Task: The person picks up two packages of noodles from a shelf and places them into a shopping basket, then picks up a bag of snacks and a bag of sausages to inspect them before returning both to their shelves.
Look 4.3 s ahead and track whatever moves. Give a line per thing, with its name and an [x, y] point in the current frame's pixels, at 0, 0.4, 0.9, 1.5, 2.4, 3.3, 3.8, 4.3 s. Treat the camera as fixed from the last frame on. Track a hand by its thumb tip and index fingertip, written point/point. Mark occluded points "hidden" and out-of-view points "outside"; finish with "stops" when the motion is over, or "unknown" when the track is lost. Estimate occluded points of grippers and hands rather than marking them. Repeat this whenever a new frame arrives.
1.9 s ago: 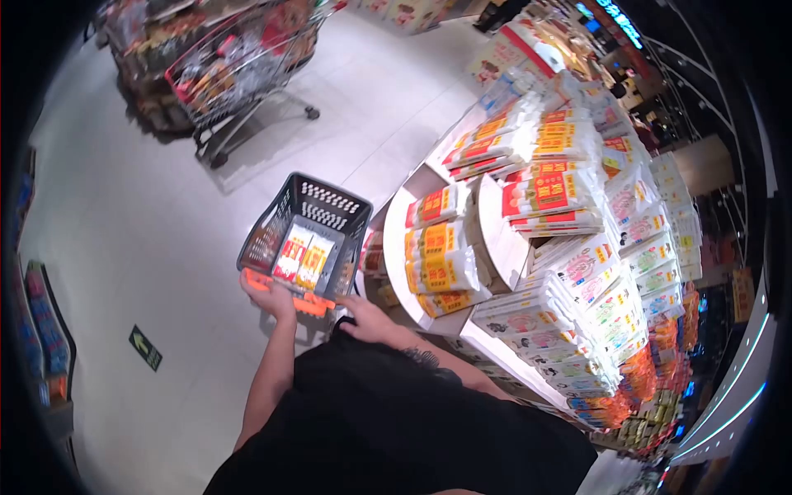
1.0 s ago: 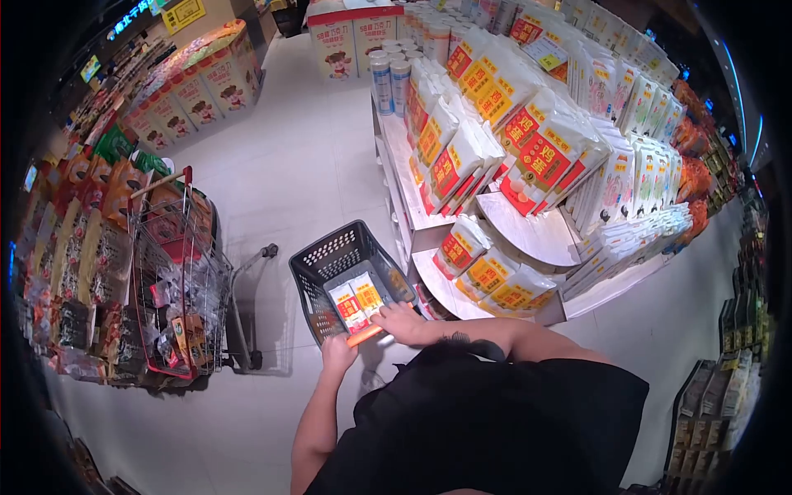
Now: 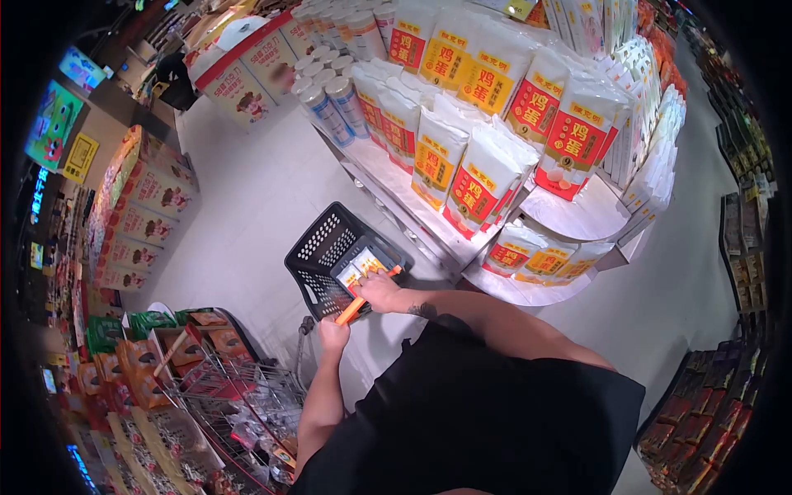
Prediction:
black shopping basket with orange handle: [346, 262] [328, 243] [318, 229] [304, 236] [308, 243] [306, 239] [304, 232] [308, 225]
yellow and white noodle package: [370, 265] [350, 229] [292, 217] [259, 214] [322, 236] [333, 248] [298, 224] [251, 163]
red and white noodle package: [351, 278] [337, 256] [316, 245] [298, 240] [320, 243] stops
left hand: [341, 319]/[342, 318] [310, 293]/[311, 294] [277, 266]/[275, 267] [236, 271]/[229, 264] [236, 273]/[235, 277] [234, 274]/[232, 279] [234, 257]/[235, 260] [239, 252]/[223, 251]
right hand: [373, 303]/[361, 292] [339, 278]/[326, 265] [305, 255]/[300, 247] [258, 273]/[265, 271] [336, 229]/[341, 229] [343, 242]/[349, 240] [307, 231]/[311, 229] [276, 179]/[286, 177]

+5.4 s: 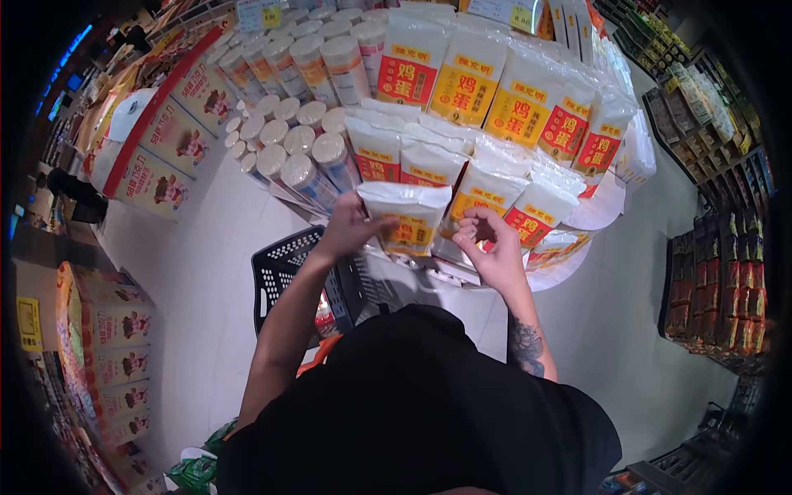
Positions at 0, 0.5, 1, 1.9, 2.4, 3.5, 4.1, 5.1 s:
black shopping basket with orange handle: [303, 287] [303, 287] [303, 287] [303, 287] [303, 287] [303, 287] [315, 309] [292, 288]
yellow and white noodle package: [403, 219] [421, 189] [455, 208] [468, 211] [472, 224] stops
red and white noodle package: [324, 316] [324, 316] [324, 316] [324, 316] [324, 316] [324, 316] [320, 293] [258, 287]
left hand: [397, 223]/[396, 198] [418, 190]/[415, 171] [451, 202]/[452, 187] [452, 228]/[450, 209] [323, 312]/[317, 307] [229, 368]/[218, 355] [244, 362]/[242, 357] [270, 344]/[263, 338]
right hand: [459, 237]/[468, 218] [462, 276]/[464, 263] [467, 259]/[475, 247] [465, 253]/[474, 258] [368, 278]/[380, 282] [278, 303]/[282, 300] [312, 278]/[309, 266] [256, 289]/[259, 280]

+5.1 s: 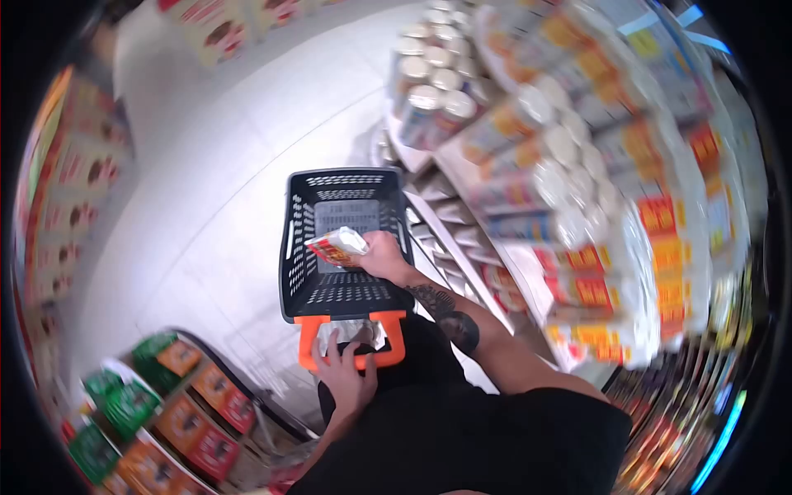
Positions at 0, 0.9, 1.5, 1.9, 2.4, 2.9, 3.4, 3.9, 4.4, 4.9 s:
black shopping basket with orange handle: [345, 247] [344, 235] [345, 238] [345, 237] [348, 235] [348, 237] [347, 240] [347, 239] [341, 239] [338, 233]
red and white noodle package: [338, 246] [587, 320] [594, 297] [587, 300] stops
left hand: [367, 359]/[357, 346] [379, 360]/[366, 349] [372, 363]/[359, 356] [403, 347]/[388, 337] [417, 342]/[401, 332] unknown
right hand: [354, 260]/[361, 249] [617, 329]/[626, 327] [625, 310]/[634, 310] [659, 343]/[661, 348] [484, 385]/[478, 382] [497, 380]/[494, 372] [481, 365]/[480, 366] [482, 359]/[481, 346] [491, 380]/[489, 375] [459, 392]/[460, 389]

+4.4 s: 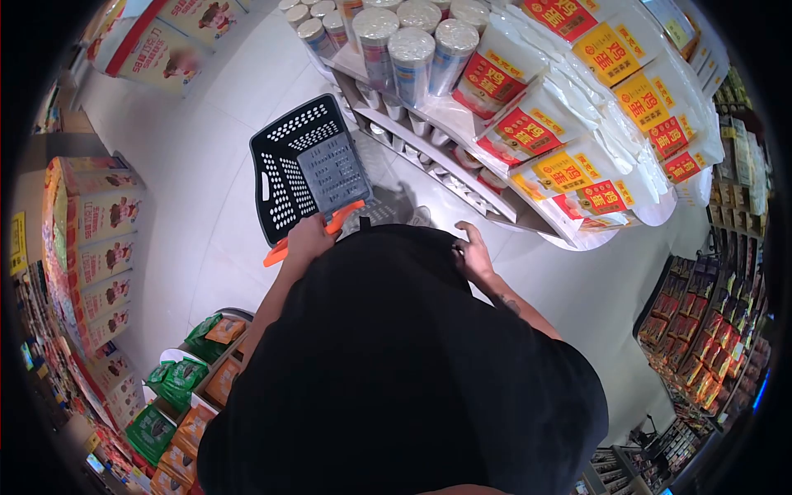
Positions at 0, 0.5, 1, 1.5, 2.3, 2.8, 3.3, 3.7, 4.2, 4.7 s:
black shopping basket with orange handle: [309, 171] [286, 175] [250, 172] [282, 149] [289, 140] [289, 139] [290, 136] [288, 126] [278, 118] [262, 115]
left hand: [340, 232]/[323, 228] [323, 234]/[306, 229] [288, 215]/[281, 209] [300, 211]/[295, 205] [302, 196]/[296, 193] [302, 198]/[295, 194] [301, 196]/[294, 191] [300, 183]/[293, 183] [299, 172]/[292, 171] [290, 154]/[281, 153]
right hand: [457, 250]/[452, 244] [415, 265]/[418, 262] [405, 242]/[410, 249] [405, 240]/[409, 212] [420, 206]/[417, 181] [427, 200]/[423, 177] [426, 200]/[419, 178] [401, 167]/[396, 174] [401, 191]/[402, 186] [415, 180]/[414, 184]

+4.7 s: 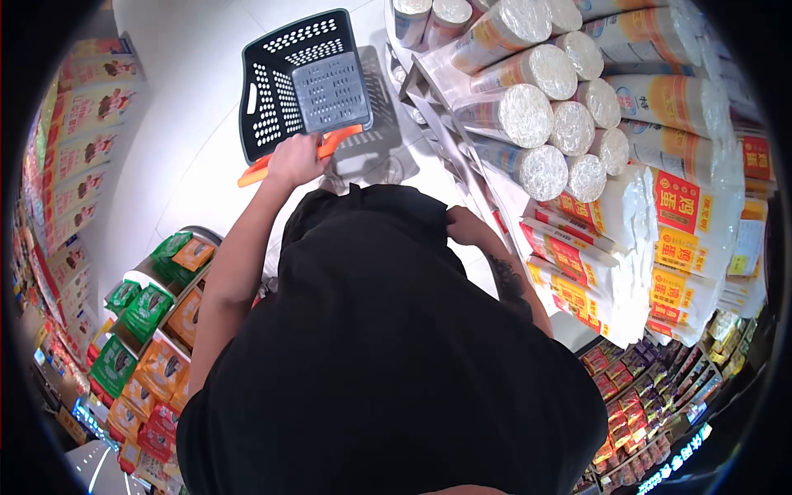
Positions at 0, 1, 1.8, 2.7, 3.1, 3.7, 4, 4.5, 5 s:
black shopping basket with orange handle: [306, 89] [238, 36] outside outside outside hidden hidden hidden hidden
left hand: [327, 156]/[316, 148] [237, 97]/[220, 89] [233, 14]/[225, 16] outside outside outside unknown
right hand: [446, 230]/[443, 228] [353, 221]/[359, 220] [328, 60]/[333, 62] unknown

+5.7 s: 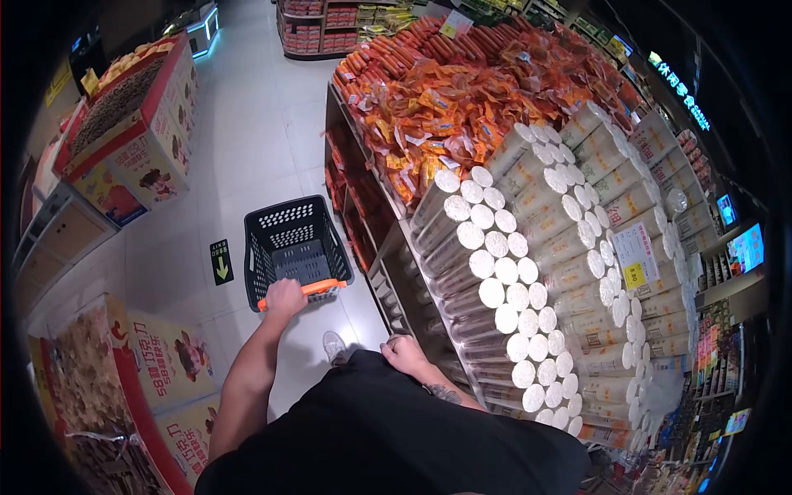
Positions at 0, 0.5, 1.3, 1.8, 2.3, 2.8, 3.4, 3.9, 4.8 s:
black shopping basket with orange handle: [296, 251] [288, 184] [273, 117] [279, 95] [283, 77] [284, 66] [303, 46] [325, 42] [358, 35]
left hand: [298, 297]/[293, 295] [282, 222]/[276, 222] [279, 141]/[272, 142] [271, 116]/[265, 116] [267, 95]/[263, 95] [267, 83]/[264, 82] [291, 58]/[288, 59] [301, 49]/[299, 49] [339, 37]/[338, 36]
right hand: [382, 346]/[388, 351] [370, 288]/[376, 292] [327, 162]/[331, 163] [332, 112]/[333, 115] [322, 92]/[323, 99] [293, 74]/[296, 79] [298, 64]/[300, 68] [315, 47]/[317, 50] [330, 36]/[331, 38]

